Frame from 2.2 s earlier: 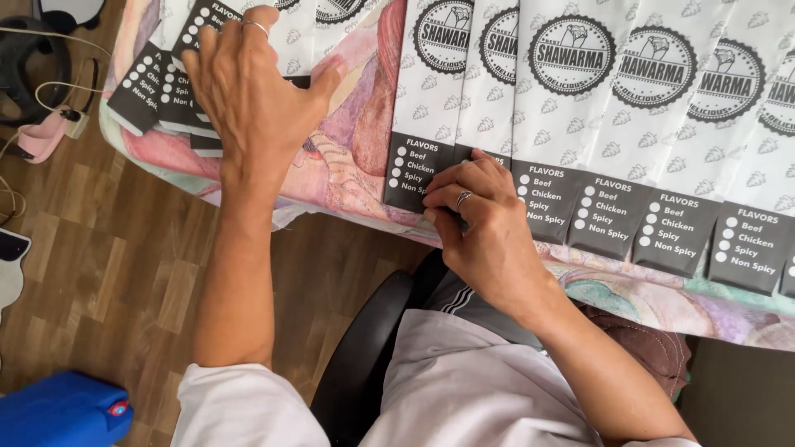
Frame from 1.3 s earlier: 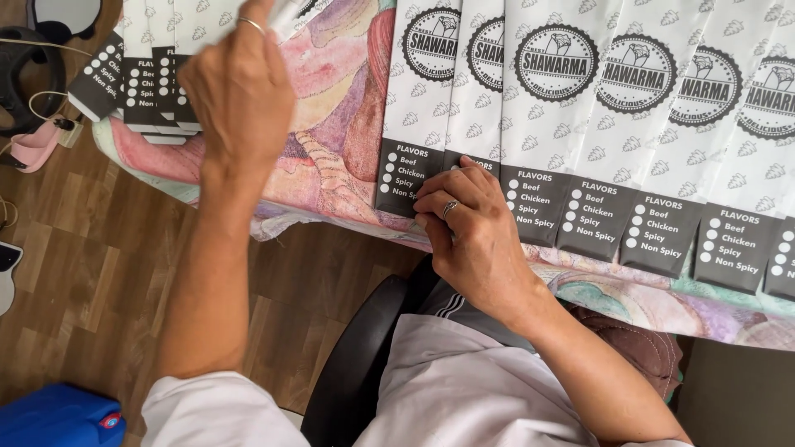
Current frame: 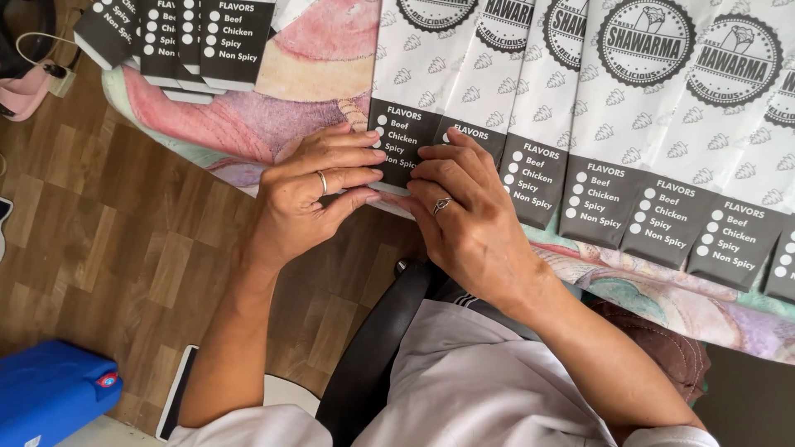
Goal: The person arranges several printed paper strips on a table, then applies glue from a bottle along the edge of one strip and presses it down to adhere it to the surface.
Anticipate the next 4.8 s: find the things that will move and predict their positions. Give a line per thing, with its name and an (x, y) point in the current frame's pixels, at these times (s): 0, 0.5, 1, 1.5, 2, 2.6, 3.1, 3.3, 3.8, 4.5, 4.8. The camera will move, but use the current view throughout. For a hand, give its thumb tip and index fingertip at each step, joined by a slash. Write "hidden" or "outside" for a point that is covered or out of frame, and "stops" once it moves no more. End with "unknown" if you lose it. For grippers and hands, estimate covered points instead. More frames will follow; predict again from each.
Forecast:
printed shawarma paper strip: (241, 10) (241, 10) (241, 10) (241, 10) (241, 10) (362, 24) (319, 35) (317, 25) (306, 29) (315, 30) (350, 33)
left hand: (385, 187)/(383, 176) (380, 167)/(379, 172) (385, 169)/(377, 161) (365, 164)/(379, 160) (319, 165)/(363, 141) (365, 144)/(337, 123) (324, 146)/(324, 113) (312, 169)/(315, 141) (306, 157)/(308, 150) (305, 143)/(302, 138) (282, 141)/(310, 136)
right hand: (403, 191)/(410, 190) (410, 179)/(412, 192) (417, 181)/(417, 189) (402, 183)/(417, 187) (414, 187)/(418, 182) (414, 185)/(418, 183) (410, 183)/(383, 166) (336, 182)/(342, 159) (329, 169)/(335, 174) (346, 167)/(338, 158) (348, 181)/(336, 171)

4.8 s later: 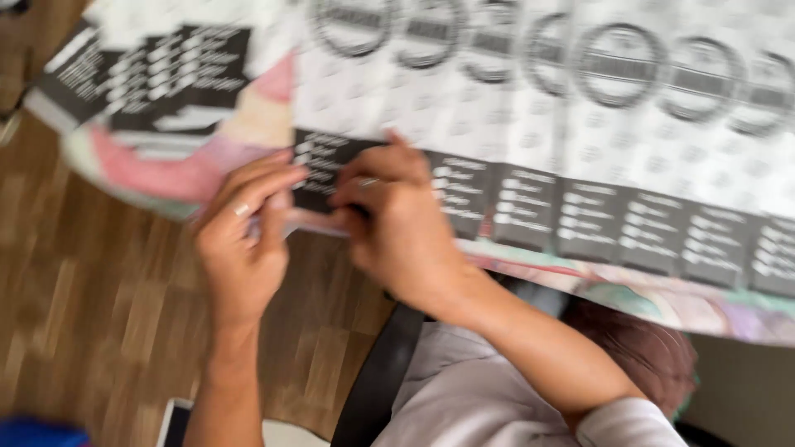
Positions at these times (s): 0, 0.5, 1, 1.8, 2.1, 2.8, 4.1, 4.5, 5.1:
printed shawarma paper strip: (344, 72) (313, 225) hidden hidden hidden hidden hidden hidden hidden
left hand: (272, 182)/(302, 173) (362, 309)/(345, 284) (737, 258)/(764, 243) outside outside outside outside outside outside
right hand: (342, 215)/(330, 206) (509, 267)/(510, 240) outside outside outside outside outside outside outside

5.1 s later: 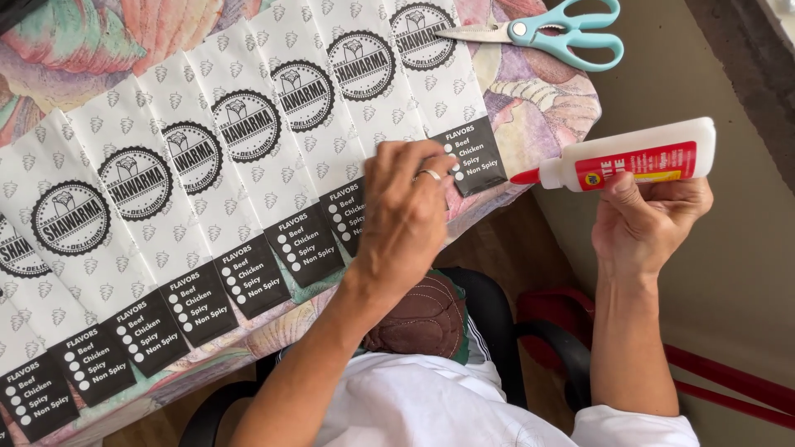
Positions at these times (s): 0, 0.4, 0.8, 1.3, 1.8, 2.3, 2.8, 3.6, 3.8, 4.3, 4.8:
white glue bottle with red label: (621, 159) (534, 187) (507, 194) (507, 195) (508, 194) (519, 188) (555, 177) (422, 224) (469, 208) (477, 203) (440, 215)
left hand: (449, 179)/(448, 155) (427, 228)/(416, 198) (418, 237)/(414, 201) (431, 234)/(415, 199) (415, 211)/(414, 201) (382, 209)/(412, 197) (385, 203)/(411, 188) (372, 267)/(353, 230) (373, 264)/(355, 225) (377, 252)/(355, 230) (350, 235)/(353, 234)
right hand: (618, 173)/(638, 175) (518, 207)/(553, 188) (494, 216)/(525, 190) (496, 220)/(530, 189) (497, 215)/(531, 195) (507, 208)/(533, 186) (551, 193)/(572, 177) (412, 250)/(453, 249) (455, 231)/(487, 211) (467, 225)/(497, 218) (431, 237)/(459, 204)

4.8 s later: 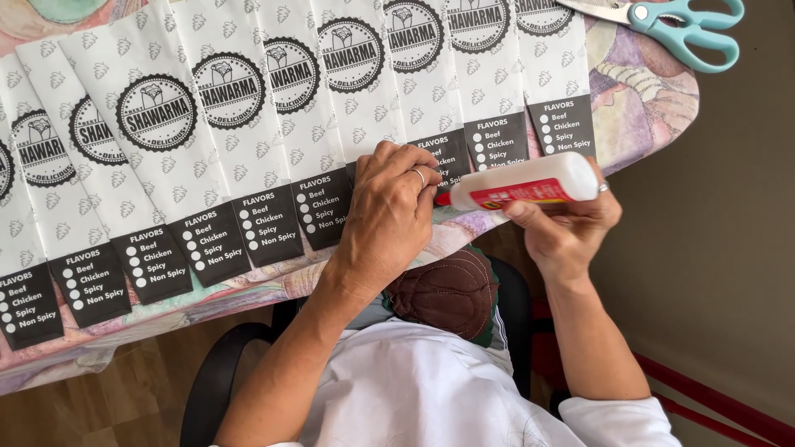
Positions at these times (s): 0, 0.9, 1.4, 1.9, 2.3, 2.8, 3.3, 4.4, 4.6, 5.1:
white glue bottle with red label: (522, 185) (593, 176) (487, 195) (500, 190) (496, 189) (465, 202) (462, 198) (392, 215) (432, 207) (420, 209)
left hand: (430, 187)/(435, 186) (426, 184)/(427, 169) (398, 236)/(394, 200) (398, 238)/(394, 200) (405, 234)/(394, 201) (373, 206)/(392, 208) (368, 205)/(391, 207) (336, 255)/(332, 221) (332, 255)/(332, 221) (340, 257)/(333, 222)
right hand: (508, 205)/(543, 177) (588, 195)/(638, 194) (475, 218)/(532, 231) (488, 211)/(522, 210) (487, 214)/(515, 189) (454, 222)/(482, 196) (453, 219)/(481, 190) (379, 240)/(417, 238) (427, 230)/(454, 222) (413, 233)/(438, 213)

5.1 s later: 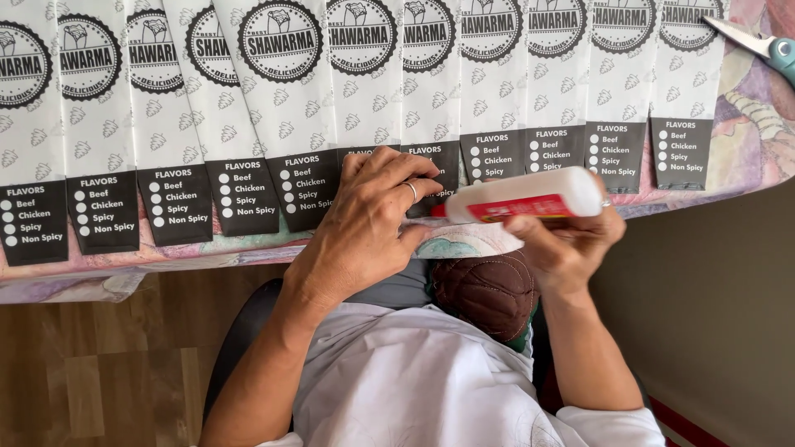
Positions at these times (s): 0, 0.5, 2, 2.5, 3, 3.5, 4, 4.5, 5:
white glue bottle with red label: (523, 199) (522, 205) (473, 199) (465, 198) (449, 199) (460, 198) (482, 202) (477, 200) (445, 198)
left hand: (434, 230)/(439, 193) (420, 198)/(441, 193) (367, 225)/(370, 187) (363, 236)/(369, 189) (367, 232)/(369, 188) (364, 215)/(369, 192) (349, 208)/(368, 192) (328, 202)/(367, 190) (309, 217)/(305, 201)
right hand: (512, 221)/(540, 206) (511, 226)/(549, 233) (460, 220)/(502, 221) (455, 219)/(489, 194) (437, 220)/(469, 213) (445, 218)/(487, 229) (470, 221)/(520, 239) (467, 220)/(507, 233) (435, 222)/(480, 220)

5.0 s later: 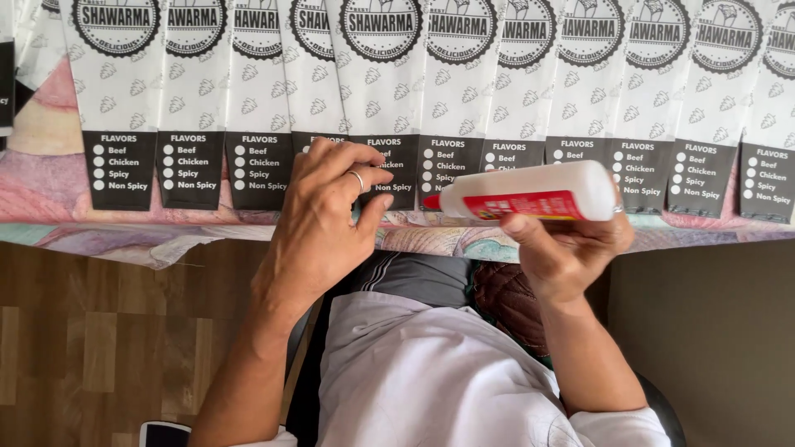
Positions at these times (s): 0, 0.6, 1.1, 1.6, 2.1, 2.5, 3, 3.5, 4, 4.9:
white glue bottle with red label: (524, 195) (459, 190) (445, 187) (486, 194) (504, 195) (467, 192) (453, 182) (375, 174) (372, 174) (407, 186)
left hand: (388, 197)/(389, 180) (381, 222)/(386, 177) (378, 222)/(384, 179) (381, 201)/(385, 180) (349, 193)/(389, 177) (336, 200)/(388, 178) (318, 195)/(318, 178) (307, 228)/(310, 180) (309, 223)/(308, 187) (294, 188)/(311, 178)
right hand: (512, 218)/(557, 221) (447, 212)/(481, 215) (432, 209)/(476, 222) (467, 210)/(511, 221) (491, 215)/(543, 227) (452, 212)/(486, 188) (436, 203)/(467, 201) (357, 200)/(396, 200) (354, 200)/(394, 199) (384, 206)/(432, 210)

